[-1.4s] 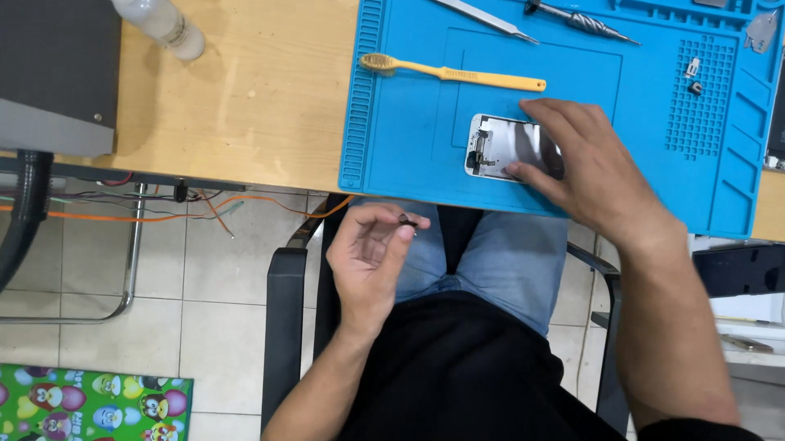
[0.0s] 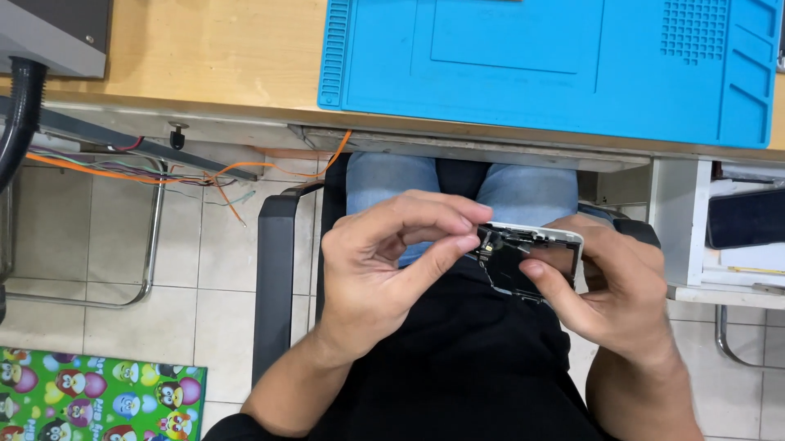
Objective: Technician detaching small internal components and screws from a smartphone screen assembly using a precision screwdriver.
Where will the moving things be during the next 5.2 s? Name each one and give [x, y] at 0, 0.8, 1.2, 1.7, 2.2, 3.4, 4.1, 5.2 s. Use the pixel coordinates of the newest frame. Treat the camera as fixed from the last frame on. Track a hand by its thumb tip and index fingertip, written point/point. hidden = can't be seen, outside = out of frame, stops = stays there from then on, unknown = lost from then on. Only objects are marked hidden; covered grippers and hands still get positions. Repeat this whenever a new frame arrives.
white phone screen assembly: [530, 260] [519, 254] [506, 267] [520, 281] [522, 289] [519, 307] [498, 285] [501, 281]
small black camera flex cable: [487, 243] [489, 233] [509, 231] [526, 252] [529, 274] [526, 312] [508, 293] [502, 291]
left hand: [473, 242]/[468, 231] [470, 233]/[478, 217] [490, 246]/[487, 217] [501, 263]/[506, 235] [506, 291]/[516, 251] [511, 287]/[515, 279] [490, 272]/[508, 261] [487, 270]/[503, 263]
right hand: [527, 262]/[550, 243] [515, 251]/[534, 241] [511, 260]/[518, 224] [540, 255]/[529, 239] [536, 261]/[528, 252] [522, 292]/[516, 283] [513, 271]/[503, 264] [512, 266]/[502, 263]

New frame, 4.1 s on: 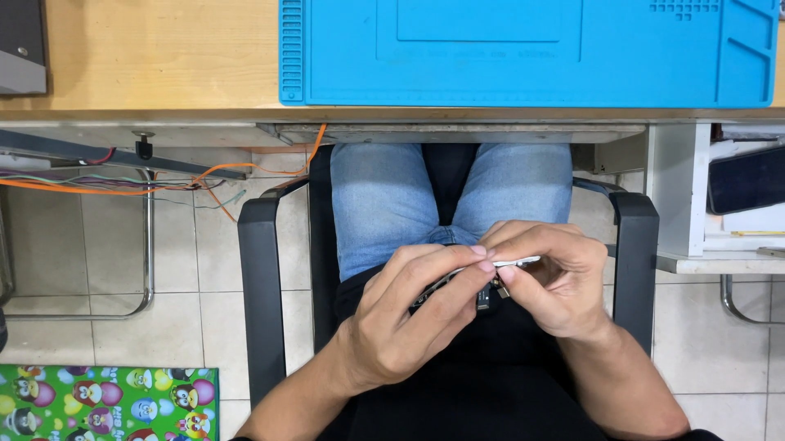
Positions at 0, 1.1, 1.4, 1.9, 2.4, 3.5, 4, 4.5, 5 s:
white phone screen assembly: [486, 279] [489, 275] [490, 249] [582, 54] [540, 46] [539, 39] stops
small black camera flex cable: [493, 292] [486, 289] [492, 264] [519, 47] [480, 39] stops
left hand: [470, 274]/[486, 262] [468, 270]/[483, 264] [476, 245]/[489, 236] [400, 174]/[388, 150] [407, 122]/[406, 102] [465, 19]/outside [489, 67]/outside [499, 59]/outside [496, 54]/outside
right hand: [498, 266]/[487, 259] [495, 262]/[486, 258] [498, 230]/[490, 230] [531, 14]/[517, 32] outside [725, 186]/[624, 217] [490, 238]/[472, 223] outside outside

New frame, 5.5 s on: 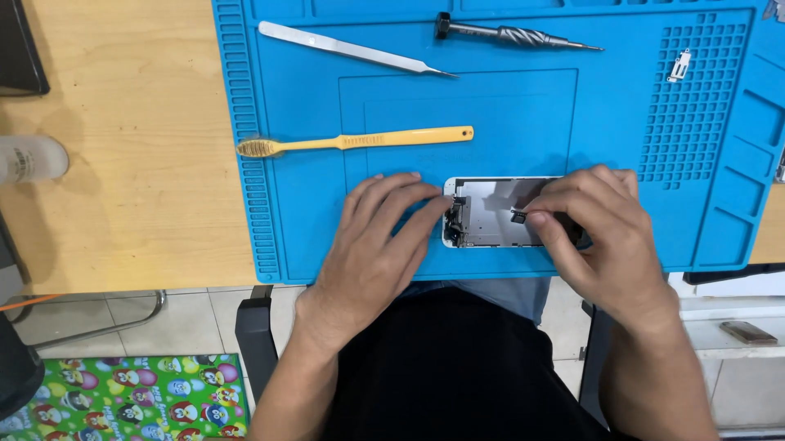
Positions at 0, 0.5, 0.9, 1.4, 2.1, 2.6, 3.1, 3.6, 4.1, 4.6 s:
small black earpiece speaker: [519, 216] [508, 213] [499, 211] [487, 208] [456, 213] [450, 206] hidden hidden hidden hidden
left hand: [430, 224]/[449, 200] [429, 222]/[463, 198] [475, 220]/[484, 202] [443, 217]/[454, 195] [438, 242]/[458, 227] [439, 241]/[454, 224] [441, 244]/[454, 221] [439, 241]/[454, 219] [421, 234]/[436, 210] [427, 226]/[432, 211]
right hand: [531, 211]/[532, 215] [517, 210]/[520, 211] [490, 223]/[492, 208] [498, 200]/[497, 197] [462, 214]/[466, 208] [474, 213]/[470, 199] [481, 207]/[448, 203] [477, 218]/[451, 204] [490, 221]/[452, 204] [495, 215]/[464, 197]

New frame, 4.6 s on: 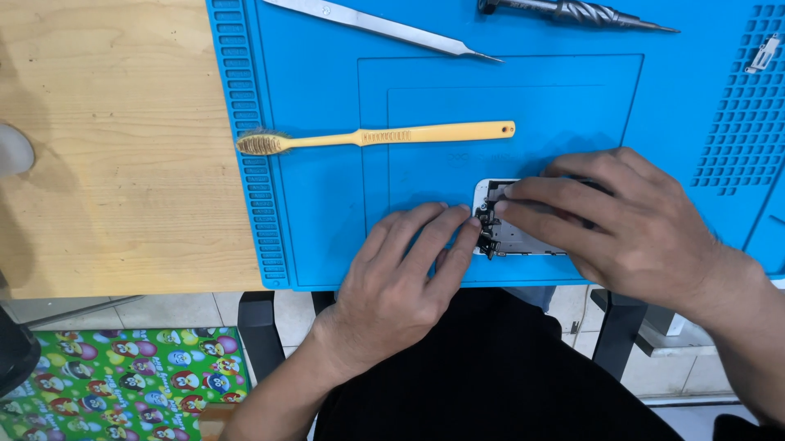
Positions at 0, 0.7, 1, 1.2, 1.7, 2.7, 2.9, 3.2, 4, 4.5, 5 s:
left hand: [466, 241]/[472, 223] [443, 253]/[477, 223] [444, 257]/[474, 221] [441, 253]/[473, 216] [441, 255]/[476, 217] [445, 256]/[476, 216] [442, 251]/[474, 212] [457, 223]/[490, 202] [455, 222]/[483, 194] [466, 218]/[491, 200] [450, 233]/[492, 197]
right hand: [538, 225]/[504, 205] [534, 224]/[502, 223] [517, 225]/[493, 220] [519, 226]/[495, 219] [495, 225]/[491, 211] [506, 241]/[493, 217] [515, 239]/[490, 216] [512, 236]/[493, 216] [512, 235]/[494, 214] [514, 233]/[497, 215] [524, 245]/[516, 228]

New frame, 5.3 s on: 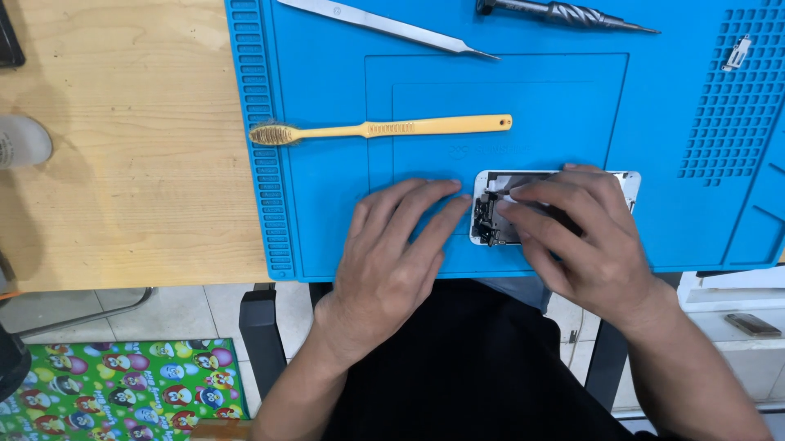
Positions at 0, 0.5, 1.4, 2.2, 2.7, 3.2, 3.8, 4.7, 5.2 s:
small silver metal bracket: [737, 54] [737, 54] [737, 54] [737, 54] [737, 54] [734, 60] [733, 63] [784, 115] [638, 183]
left hand: [439, 227]/[467, 198] [447, 222]/[467, 205] [446, 225]/[474, 204] [459, 226]/[482, 210] [451, 234]/[480, 205] [445, 226]/[472, 198] [447, 227]/[472, 194] [449, 226]/[475, 196] [445, 220]/[466, 195]
right hand: [521, 224]/[506, 210] [500, 219]/[487, 199] [505, 225]/[493, 210] [509, 226]/[497, 211] [705, 131]/[712, 105] [731, 72]/[754, 39] [728, 75]/[750, 45] outside [641, 178]/[651, 179]

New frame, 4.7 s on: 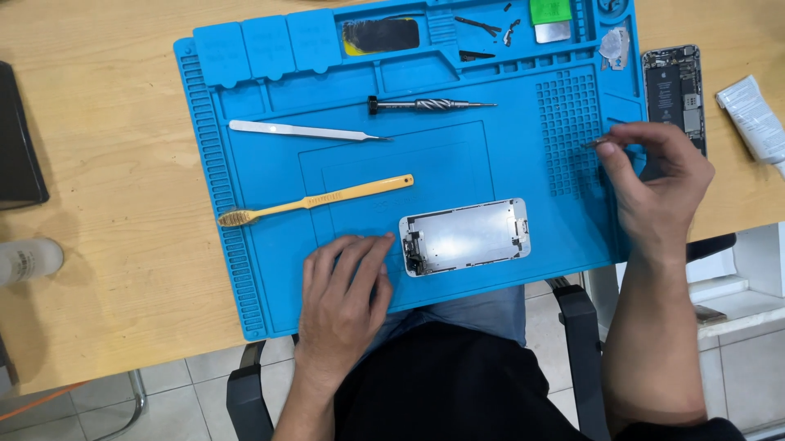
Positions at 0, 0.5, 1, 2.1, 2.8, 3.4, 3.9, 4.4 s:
small silver metal bracket: [596, 142] [513, 205] [406, 243] stops
metal precision screwdriver: [430, 105] [430, 105] [430, 105] [430, 105] [430, 105] [425, 110] [616, 170] [610, 190]
left hand: [379, 264]/[390, 236] [375, 260]/[383, 237] [375, 257]/[384, 239] [381, 261]/[392, 244] [380, 264]/[399, 240] [379, 268]/[395, 240] [362, 263]/[411, 242] [355, 263]/[408, 241]
right hand: [601, 141]/[606, 136] [513, 202]/[520, 201] [408, 246]/[404, 235] [431, 254]/[414, 243] [484, 230]/[469, 234] [421, 113]/[417, 101] [600, 179]/[614, 163] [581, 193]/[666, 177]

